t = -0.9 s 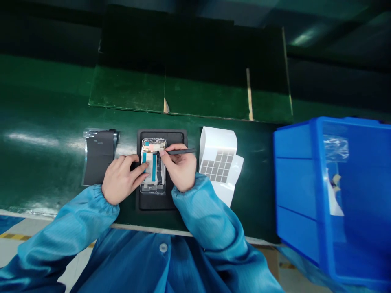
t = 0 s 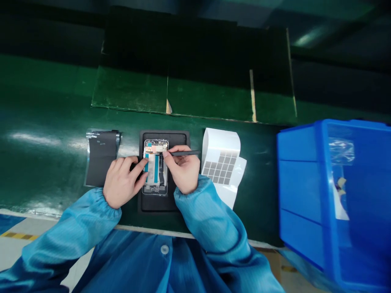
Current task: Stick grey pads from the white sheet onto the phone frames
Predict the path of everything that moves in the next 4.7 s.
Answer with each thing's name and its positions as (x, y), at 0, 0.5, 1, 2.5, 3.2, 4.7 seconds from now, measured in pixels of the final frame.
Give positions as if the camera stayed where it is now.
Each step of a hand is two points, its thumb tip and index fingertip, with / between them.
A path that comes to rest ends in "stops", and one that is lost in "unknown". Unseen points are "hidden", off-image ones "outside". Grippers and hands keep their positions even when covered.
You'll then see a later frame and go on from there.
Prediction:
black tray with phone frame: (164, 171) (164, 171) (165, 171) (26, 141) outside outside
black tweezers: (183, 153) (183, 153) (207, 178) (192, 160) (192, 157) (184, 155)
left hand: (145, 172)/(146, 160) (139, 182)/(136, 172) (144, 187)/(138, 192) outside/(5, 147) (169, 166)/(170, 162) (173, 161)/(172, 159)
right hand: (164, 152)/(170, 152) (165, 152)/(172, 151) (190, 175)/(197, 175) (176, 162)/(182, 159) (180, 156)/(179, 147) (174, 155)/(176, 141)

